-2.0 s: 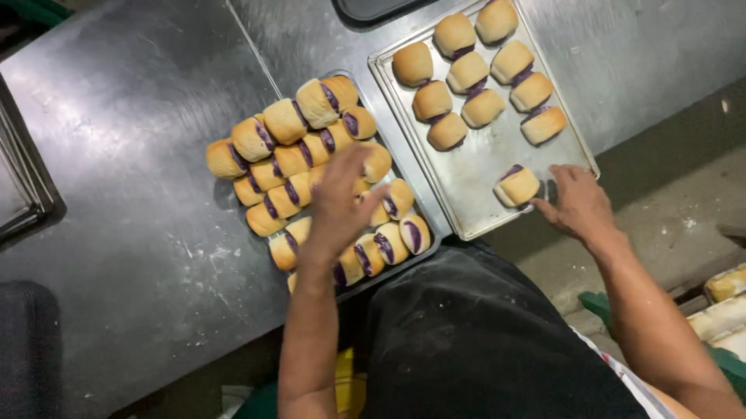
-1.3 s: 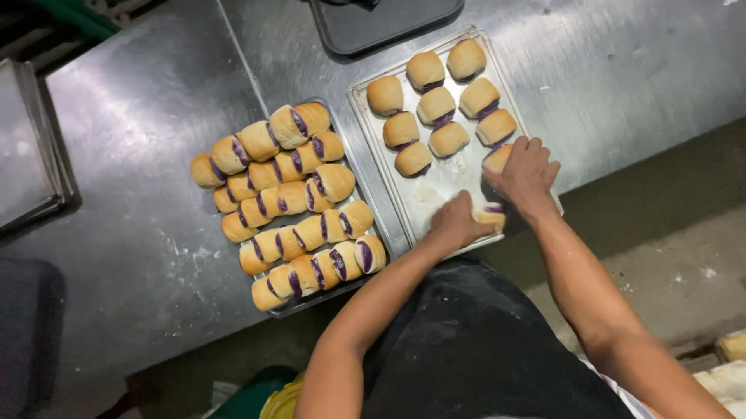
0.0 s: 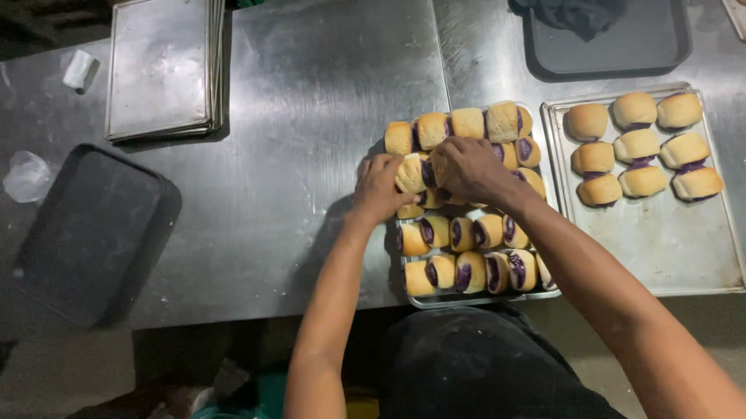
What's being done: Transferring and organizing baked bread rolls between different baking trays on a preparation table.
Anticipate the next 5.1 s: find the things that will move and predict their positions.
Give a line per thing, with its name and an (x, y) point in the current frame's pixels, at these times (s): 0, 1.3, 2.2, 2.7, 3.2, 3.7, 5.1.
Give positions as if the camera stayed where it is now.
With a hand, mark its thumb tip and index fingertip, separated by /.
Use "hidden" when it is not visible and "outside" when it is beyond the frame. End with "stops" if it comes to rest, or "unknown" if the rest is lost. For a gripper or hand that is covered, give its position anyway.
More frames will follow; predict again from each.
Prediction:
purple-filled bread roll: (441, 170) (453, 161) stops
purple-filled bread roll: (678, 111) (678, 111) (604, 120) (484, 168) (486, 151) stops
purple-filled bread roll: (586, 121) (586, 121) (586, 121) (586, 121) (586, 121) (602, 118) (524, 144)
purple-filled bread roll: (634, 111) (634, 111) (634, 111) (634, 111) (634, 111) (634, 111) (647, 98)
left hand: (415, 196)/(403, 158) (410, 256)/(388, 235) (462, 287)/(441, 270) (438, 293)/(421, 275) (433, 300)/(418, 285) (443, 293)/(430, 279) (450, 308)/(436, 296)
right hand: (446, 187)/(437, 152) (739, 145)/outside (614, 140)/(638, 94) (505, 188)/(498, 152) (612, 105)/(633, 88) (594, 132)/(623, 97) (637, 123)/(672, 92)

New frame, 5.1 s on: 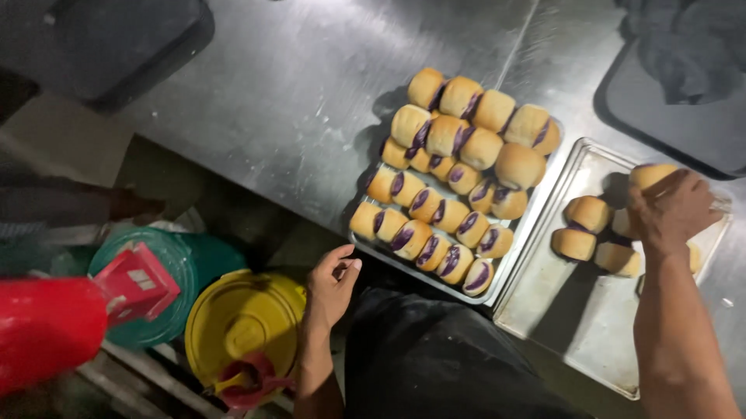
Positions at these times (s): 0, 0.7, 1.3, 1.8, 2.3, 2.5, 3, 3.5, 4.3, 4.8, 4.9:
purple-filled bread roll: (655, 180) (369, 179) (365, 179) (395, 183) stops
purple-filled bread roll: (626, 222) (626, 222) (626, 222) (626, 222) (615, 158) (522, 157) (403, 180) (437, 188) stops
purple-filled bread roll: (586, 213) (586, 213) (586, 213) (586, 213) (586, 213) (586, 213) (586, 213) (586, 213) (601, 211) (559, 207) (516, 207)
left hand: (357, 263)/(352, 248) (296, 229)/(292, 215) (349, 195)/(352, 161) (372, 220)/(363, 188) (331, 271)/(319, 257) (323, 288)/(313, 278) (322, 327)/(325, 333) (325, 289)/(333, 285) (347, 309)/(347, 307) (346, 307)/(336, 304) (329, 292)/(340, 292)
right hand: (629, 197)/(677, 182) (370, 179)/(342, 163) (466, 159)/(460, 124) (599, 183)/(639, 160) (591, 171)/(643, 140) (515, 178)/(542, 140) (405, 202)/(408, 148) (652, 201)/(685, 185) (581, 211)/(604, 199) (532, 233)/(567, 183) (499, 236)/(530, 181)

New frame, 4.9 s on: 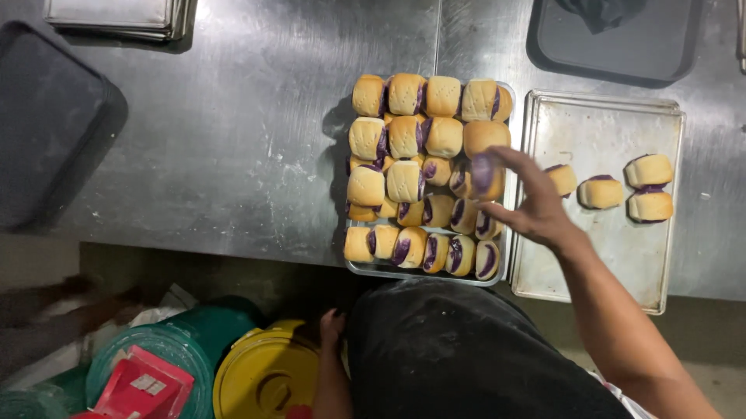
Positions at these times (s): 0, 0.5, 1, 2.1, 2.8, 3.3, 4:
purple-filled bread roll: (486, 177) (441, 181) stops
purple-filled bread roll: (558, 180) (558, 180) (558, 180) (508, 191) (481, 190) stops
purple-filled bread roll: (600, 192) (600, 192) (600, 192) (600, 192) (600, 192) (597, 188) (412, 218)
left hand: (328, 301)/(339, 298) (348, 312)/(339, 313) (325, 302)/(334, 305) (451, 204)/(459, 169) (428, 217)/(427, 183) (387, 255)/(379, 237) (337, 275)/(326, 261)
right hand: (478, 209)/(493, 149) (442, 209)/(452, 164) (584, 182)/(598, 159) (503, 216)/(507, 173) (515, 199)/(527, 167) (588, 199)/(629, 190) (409, 234)/(419, 213)

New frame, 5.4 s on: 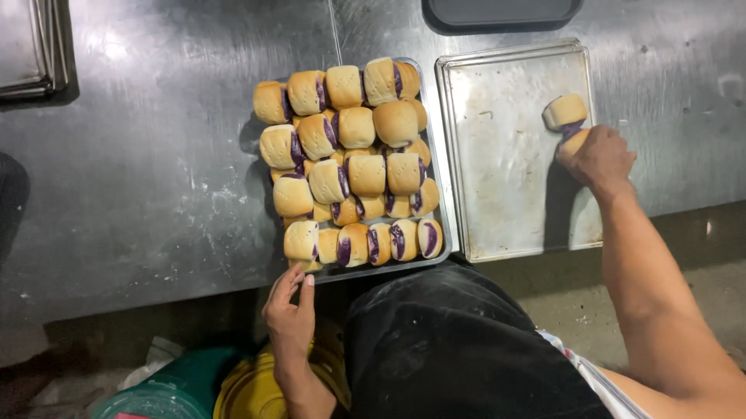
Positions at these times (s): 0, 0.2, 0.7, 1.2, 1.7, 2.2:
purple-filled bread roll: (574, 145) (575, 155) (349, 229) (336, 225) stops
purple-filled bread roll: (564, 113) (564, 113) (564, 113) (564, 113) (556, 116) (538, 122)
left hand: (308, 278)/(298, 264) (306, 275)/(296, 261) (283, 268)/(271, 254) (308, 262)/(292, 243) (310, 262)/(296, 249) (326, 273)/(313, 261)
right hand: (561, 148)/(596, 137) (560, 173)/(590, 151) (352, 252)/(343, 212) (376, 214)/(377, 195) (536, 135)/(565, 112) (520, 140)/(551, 96)

